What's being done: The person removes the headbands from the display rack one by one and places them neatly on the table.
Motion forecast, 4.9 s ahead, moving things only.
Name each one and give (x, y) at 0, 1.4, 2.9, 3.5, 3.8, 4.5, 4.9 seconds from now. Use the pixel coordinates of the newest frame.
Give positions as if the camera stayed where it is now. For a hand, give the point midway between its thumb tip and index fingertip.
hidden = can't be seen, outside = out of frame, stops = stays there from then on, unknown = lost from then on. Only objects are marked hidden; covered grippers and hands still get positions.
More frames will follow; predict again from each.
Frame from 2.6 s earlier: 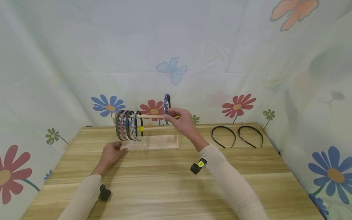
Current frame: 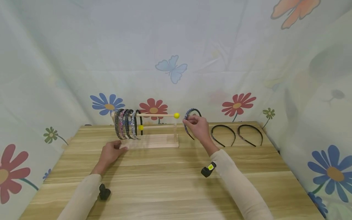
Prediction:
blue rhinestone headband: (193, 123) (196, 133) (196, 135) stops
right hand: (181, 120) (180, 127) (180, 131) (185, 127) (188, 122) (185, 120) (176, 121)

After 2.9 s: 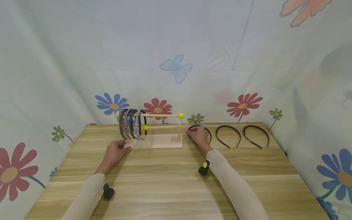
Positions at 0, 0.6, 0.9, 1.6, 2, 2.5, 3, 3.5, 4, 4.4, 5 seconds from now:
right hand: (184, 131) (189, 128) (192, 123) (189, 121) (179, 121) (159, 124) (144, 125) (137, 126) (135, 128) (136, 129) (139, 126)

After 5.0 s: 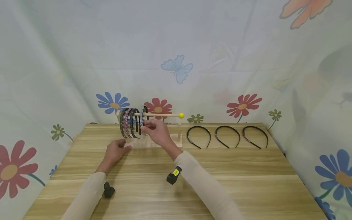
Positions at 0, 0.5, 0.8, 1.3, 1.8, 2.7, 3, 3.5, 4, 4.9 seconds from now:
silver rhinestone headband: (144, 120) (147, 115) (149, 113) (157, 110) (167, 107) (190, 107) (200, 109) (215, 116) (230, 125) (259, 146)
right hand: (140, 125) (143, 121) (146, 119) (153, 116) (163, 114) (184, 113) (191, 115) (204, 118) (218, 125) (243, 142)

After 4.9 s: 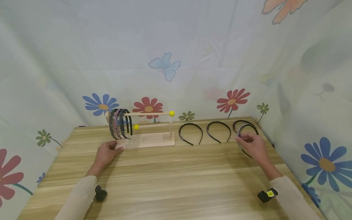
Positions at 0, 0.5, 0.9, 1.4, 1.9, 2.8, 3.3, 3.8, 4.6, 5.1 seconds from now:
silver rhinestone headband: (248, 139) (257, 146) (260, 152) (263, 155) (262, 156) stops
right hand: (233, 137) (239, 143) (241, 147) (243, 150) (242, 151) (242, 149) (241, 140) (223, 131) (177, 119) (155, 120)

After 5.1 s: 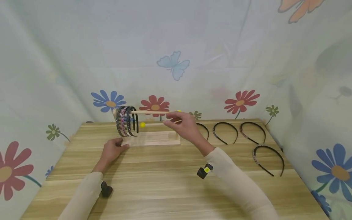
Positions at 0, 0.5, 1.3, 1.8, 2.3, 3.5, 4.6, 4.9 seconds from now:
dark toothed headband: (132, 122) (132, 122) (132, 122) (132, 121) (133, 121) (144, 114) (164, 105) (170, 105)
right hand: (162, 119) (144, 121) (130, 125) (127, 126) (128, 126) (139, 120) (158, 111) (164, 110)

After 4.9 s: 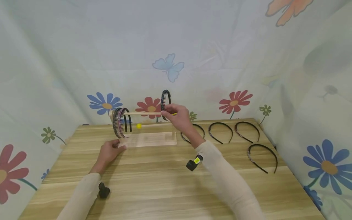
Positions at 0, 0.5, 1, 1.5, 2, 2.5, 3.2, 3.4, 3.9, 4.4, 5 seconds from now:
dark toothed headband: (166, 106) (175, 105) (184, 107) (196, 111) (207, 117) (214, 127) (223, 139) (225, 141) (228, 147) (230, 151) (231, 155)
right hand: (159, 110) (168, 109) (175, 111) (186, 114) (196, 119) (202, 125) (208, 137) (209, 139) (210, 143) (213, 147) (214, 150)

